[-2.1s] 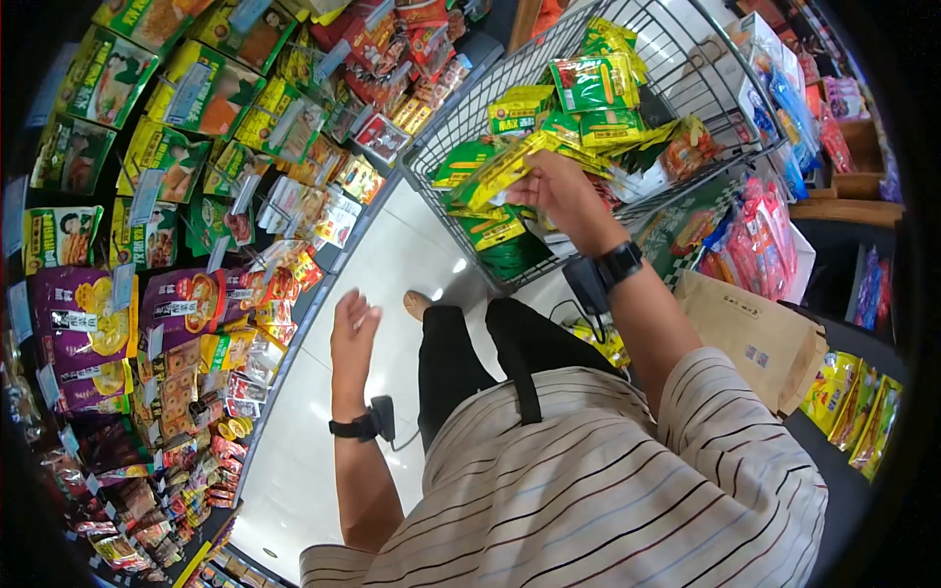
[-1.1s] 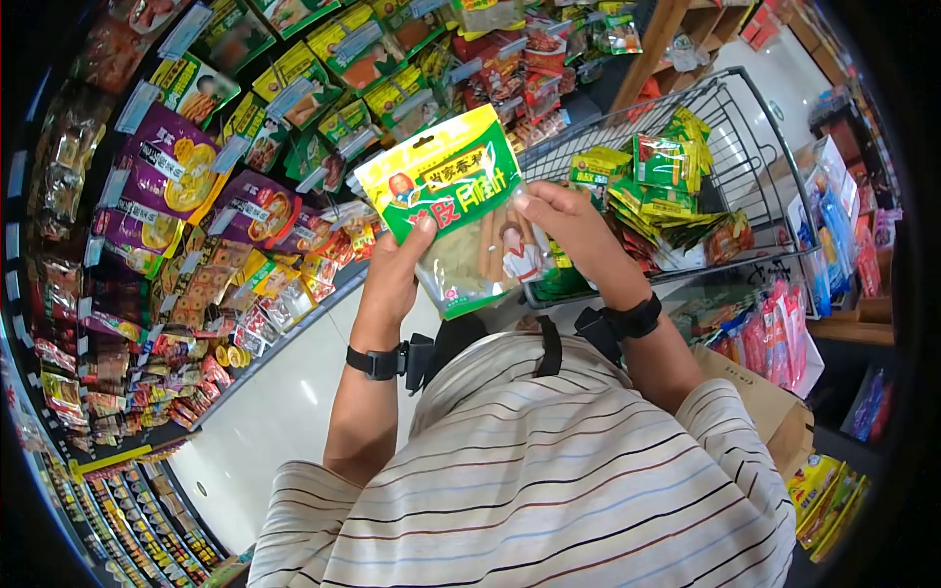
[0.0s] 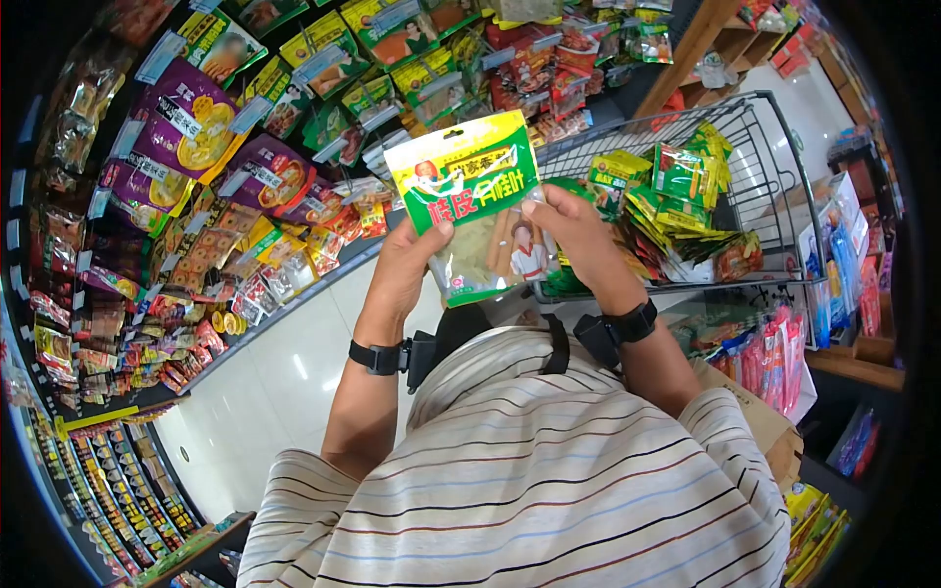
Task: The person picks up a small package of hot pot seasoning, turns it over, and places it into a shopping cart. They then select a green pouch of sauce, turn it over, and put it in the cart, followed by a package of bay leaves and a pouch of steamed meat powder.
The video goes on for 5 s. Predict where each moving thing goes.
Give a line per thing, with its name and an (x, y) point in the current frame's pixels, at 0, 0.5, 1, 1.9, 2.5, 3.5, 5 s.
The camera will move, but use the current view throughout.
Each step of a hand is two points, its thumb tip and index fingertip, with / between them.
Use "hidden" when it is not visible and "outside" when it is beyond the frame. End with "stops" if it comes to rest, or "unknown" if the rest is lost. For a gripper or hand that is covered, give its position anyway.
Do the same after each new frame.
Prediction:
green and yellow bay leaf packet: (473, 209) (482, 243) (495, 255) (507, 255) (487, 226) (447, 165) (454, 157)
left hand: (448, 225)/(451, 208) (457, 254)/(458, 239) (470, 265)/(472, 252) (481, 262)/(483, 254) (461, 228)/(465, 226) (425, 173)/(428, 170) (433, 166)/(437, 164)
right hand: (527, 205)/(518, 212) (518, 237)/(514, 242) (530, 248)/(524, 249) (540, 246)/(536, 252) (516, 215)/(512, 224) (476, 156)/(469, 162) (485, 153)/(480, 156)

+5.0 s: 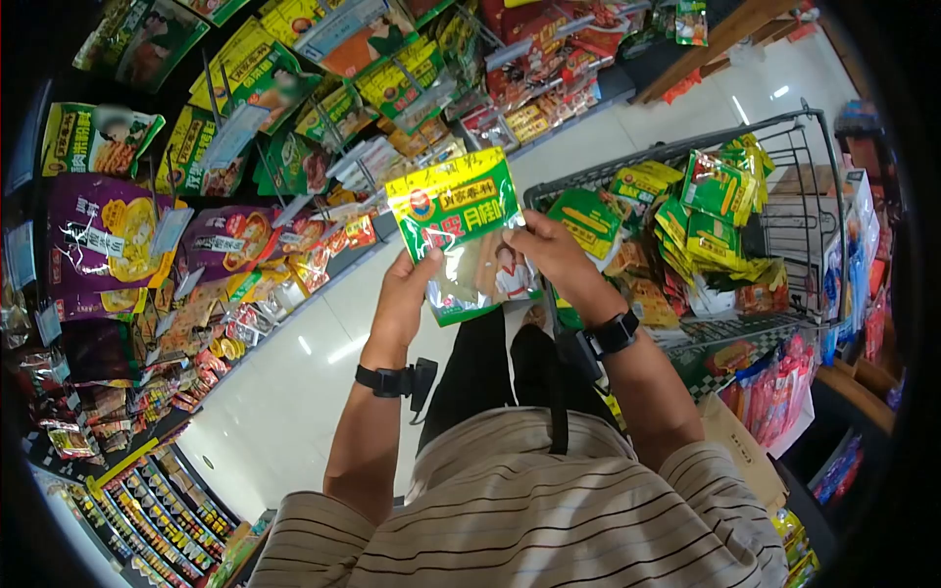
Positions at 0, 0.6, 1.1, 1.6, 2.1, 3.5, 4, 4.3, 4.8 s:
green and yellow bay leaf packet: (465, 235) (431, 171) (431, 138) (438, 138) (430, 135) (405, 78) (410, 87) (425, 82) (417, 75)
left hand: (437, 252)/(441, 238) (417, 180)/(418, 174) (411, 151)/(412, 147) (416, 152)/(417, 145) (412, 149)/(413, 144) (372, 93)/(399, 92) (373, 55)/(385, 65) (400, 58)/(407, 68) (401, 44)/(390, 49)
right hand: (509, 234)/(500, 230) (486, 202)/(483, 194) (463, 152)/(460, 149) (469, 182)/(463, 178) (470, 192)/(463, 189) (503, 234)/(496, 235) (511, 245)/(503, 244) (509, 256)/(502, 254) (514, 264)/(506, 262)

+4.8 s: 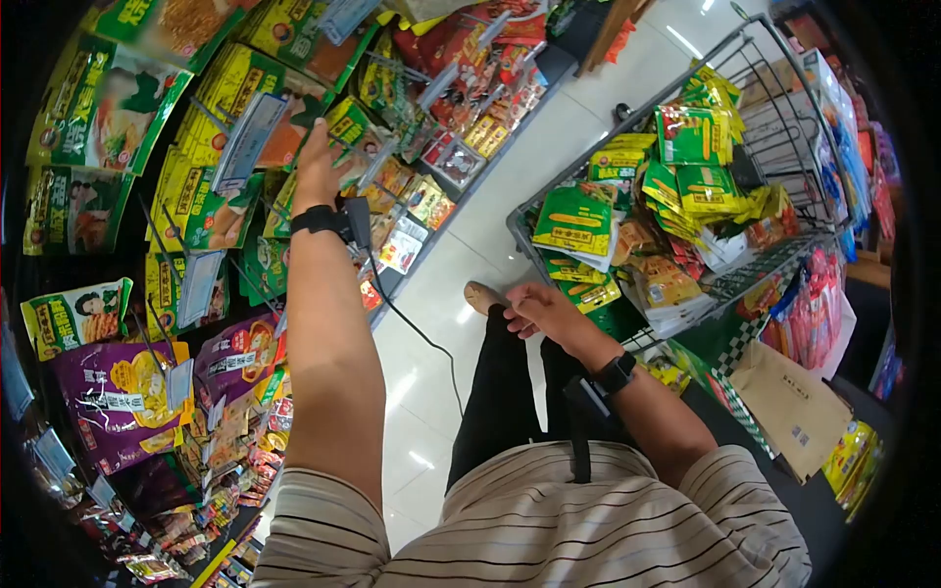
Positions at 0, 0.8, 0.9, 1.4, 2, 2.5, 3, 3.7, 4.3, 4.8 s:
gold and clear hot pot seasoning packet: (665, 281) (665, 281) (665, 281) (665, 281) (665, 281) (665, 281) (641, 252) (710, 303) (722, 447) (685, 493)
left hand: (326, 118)/(320, 124) (378, 209)/(368, 197) (406, 248)/(393, 231) (475, 381)/(468, 368) (486, 411)/(479, 400) (491, 402)/(483, 394) (496, 405)/(491, 396) (536, 391)/(530, 368) (649, 420)/(649, 383) (595, 480)/(599, 445)
right hand: (518, 302)/(510, 300) (568, 321)/(558, 328) (578, 327)/(567, 329) (633, 270)/(629, 266) (620, 271)/(621, 268) (615, 262)/(617, 258) (642, 248)/(641, 250) (749, 271)/(739, 279) (777, 354)/(768, 366) (731, 393)/(689, 373)

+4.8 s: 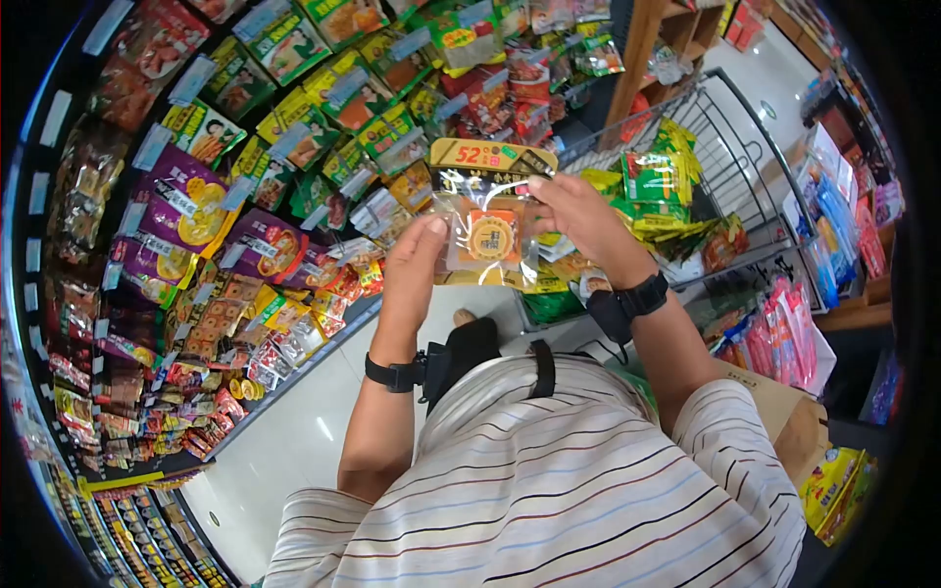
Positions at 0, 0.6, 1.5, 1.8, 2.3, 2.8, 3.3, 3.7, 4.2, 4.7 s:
gold and clear hot pot seasoning packet: (488, 215) (448, 210) (274, 237) (263, 231) (214, 262) (203, 309) (185, 305) (115, 291) (79, 278) (67, 283)
left hand: (440, 227)/(454, 225) (389, 218)/(409, 222) (243, 254)/(254, 257) (232, 252)/(242, 254) (196, 281)/(206, 280) (175, 314)/(186, 303) (156, 313)/(168, 294) (105, 287)/(113, 272) (77, 272)/(89, 261) (83, 284)/(95, 253)
right hand: (536, 183)/(518, 190) (493, 174)/(478, 173) (289, 205)/(293, 209) (276, 198)/(279, 202) (215, 224)/(214, 222) (201, 266)/(205, 273) (181, 244)/(184, 248) (109, 223)/(117, 227) (80, 217)/(91, 225) (55, 248)/(68, 248)

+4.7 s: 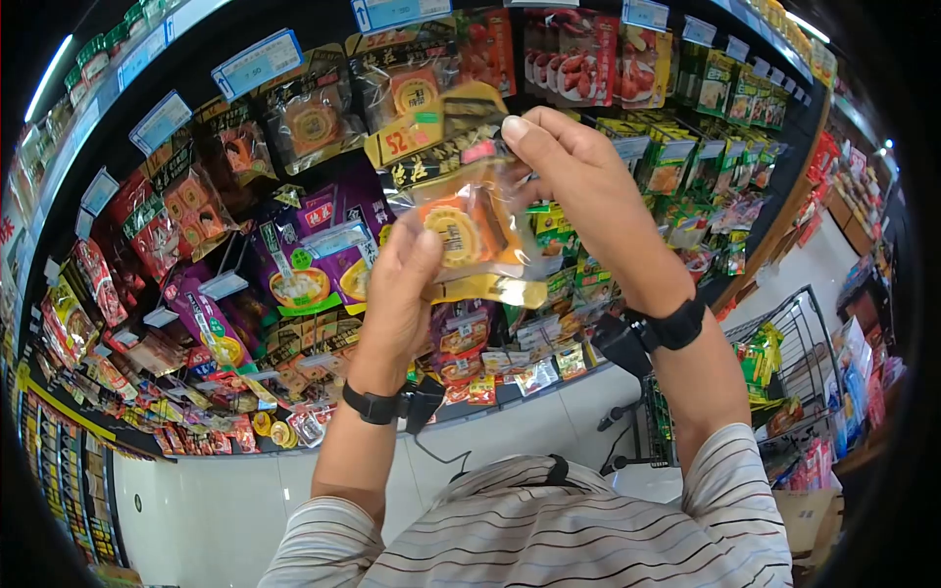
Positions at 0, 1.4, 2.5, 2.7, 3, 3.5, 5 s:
gold and clear hot pot seasoning packet: (456, 198) (381, 241) (377, 203) (404, 185) (411, 176) (378, 155) (412, 95)
left hand: (432, 226)/(444, 201) (375, 267)/(426, 232) (358, 221)/(406, 209) (360, 186)/(382, 192) (371, 173)/(382, 178) (359, 136)/(379, 138) (405, 66)/(384, 100)
right hand: (511, 126)/(496, 154) (415, 383)/(386, 357) (417, 327)/(406, 251) (436, 207)/(431, 177) (448, 160)/(434, 168) (470, 40)/(444, 47) (464, 21)/(437, 25)

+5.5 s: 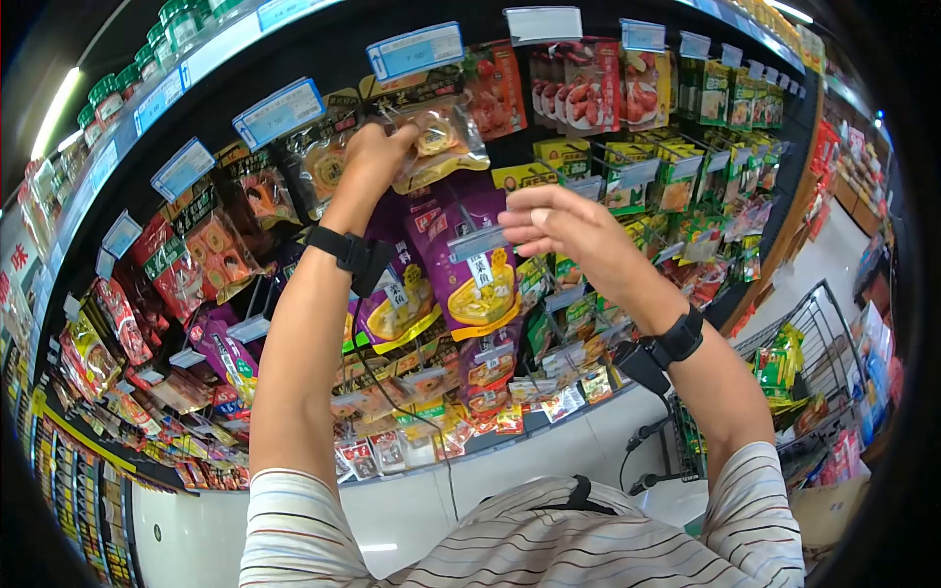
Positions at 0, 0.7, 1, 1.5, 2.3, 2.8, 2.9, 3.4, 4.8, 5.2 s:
white steamed meat powder pouch: hidden hidden (743, 447) (743, 447) (743, 447) (742, 446) (741, 446) (750, 442) (692, 450) (648, 439)
left hand: (422, 123)/(394, 154) (403, 164)/(392, 158) (530, 343)/(533, 326) (642, 411)/(638, 412) (726, 411)/(714, 417) (724, 406)/(710, 413) (723, 408)/(711, 414) (727, 410)/(716, 417) (676, 460)/(666, 456) (622, 447)/(614, 448)
right hand: (544, 209)/(514, 202) (613, 346)/(590, 340) (619, 418)/(603, 420) (695, 436)/(683, 442) (757, 450)/(756, 447) (748, 456)/(744, 452) (748, 456)/(743, 453) (750, 451)/(748, 447) (735, 428)/(734, 420) (708, 382)/(698, 379)

